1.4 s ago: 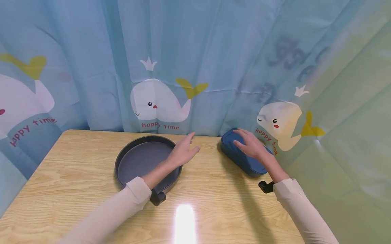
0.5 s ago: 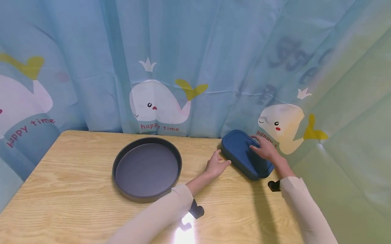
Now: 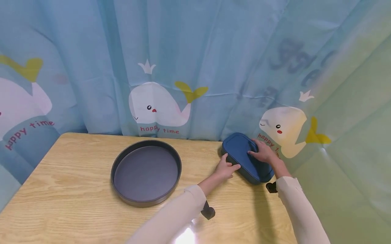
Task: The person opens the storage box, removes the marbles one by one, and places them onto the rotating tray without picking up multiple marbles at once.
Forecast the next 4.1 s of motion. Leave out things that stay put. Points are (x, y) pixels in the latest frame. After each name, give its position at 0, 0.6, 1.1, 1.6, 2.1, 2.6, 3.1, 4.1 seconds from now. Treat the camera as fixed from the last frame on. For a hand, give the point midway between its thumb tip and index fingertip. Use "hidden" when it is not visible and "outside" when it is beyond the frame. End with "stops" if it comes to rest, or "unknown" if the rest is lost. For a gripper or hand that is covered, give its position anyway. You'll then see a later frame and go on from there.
blue storage box: (245, 165) (245, 165) (246, 168) (245, 169) (240, 168) (235, 169) (229, 170) (213, 174)
blue box lid: (247, 157) (248, 157) (248, 160) (246, 161) (240, 161) (235, 162) (229, 162) (213, 167)
left hand: (233, 159) (233, 159) (233, 161) (230, 162) (225, 161) (218, 161) (211, 162) (195, 170)
right hand: (250, 145) (250, 146) (252, 152) (254, 156) (254, 162) (249, 163) (243, 163) (229, 166)

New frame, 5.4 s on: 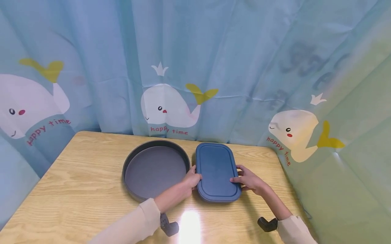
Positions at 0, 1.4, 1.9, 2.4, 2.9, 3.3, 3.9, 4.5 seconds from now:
blue box lid: (218, 171) (217, 171) (217, 171) (218, 171) (218, 171) (219, 168) (225, 158) (245, 154)
left hand: (198, 172) (202, 186) stops
right hand: (232, 175) (217, 180) (209, 196) (210, 198) (211, 197) (214, 192) (232, 176) (258, 166)

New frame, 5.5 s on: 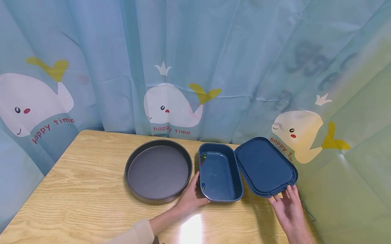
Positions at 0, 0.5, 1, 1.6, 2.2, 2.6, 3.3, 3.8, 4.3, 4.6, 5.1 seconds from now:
blue box lid: (266, 167) (268, 172) (270, 175) (267, 175) (263, 178) stops
left hand: (204, 186) (204, 186) (204, 185) (204, 185) (204, 186) (204, 186) (200, 191) (194, 195) (172, 194) (160, 195) (149, 193)
right hand: (289, 181) (292, 186) (293, 188) (293, 193) (288, 200) (286, 200) (273, 188) (261, 182) (251, 178) (244, 175) (235, 169)

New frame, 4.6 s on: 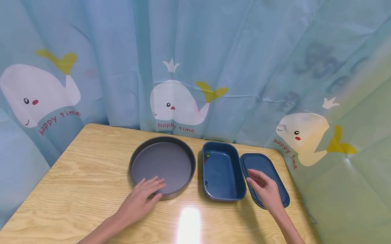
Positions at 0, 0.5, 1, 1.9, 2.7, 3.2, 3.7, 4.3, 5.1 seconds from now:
left hand: (163, 191) (153, 188) (147, 189) stops
right hand: (248, 175) (239, 168) (232, 160) (217, 150) (215, 152) stops

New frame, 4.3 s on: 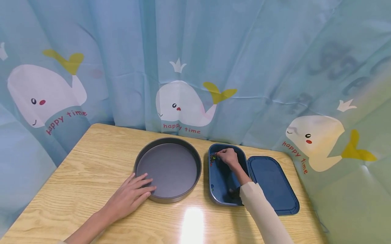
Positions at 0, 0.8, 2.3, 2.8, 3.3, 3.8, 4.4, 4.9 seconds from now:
green glass marble: (216, 155) (216, 154) (207, 149) (187, 153) (175, 158) (168, 164) (169, 163) (170, 161)
right hand: (217, 156) (218, 155) (205, 148) (186, 153) (175, 157) (169, 163) stops

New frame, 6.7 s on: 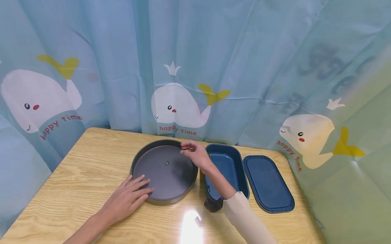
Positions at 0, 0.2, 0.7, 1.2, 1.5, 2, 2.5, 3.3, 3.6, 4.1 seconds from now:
blue glass marble: (208, 186) (208, 186) (208, 186) (208, 186) (208, 186) (208, 186) (210, 184) (212, 178) (210, 172) (199, 167)
right hand: (180, 150) (186, 150) (202, 159) (208, 171) (209, 179) (208, 184) (208, 186) (211, 179) (209, 172) (197, 168)

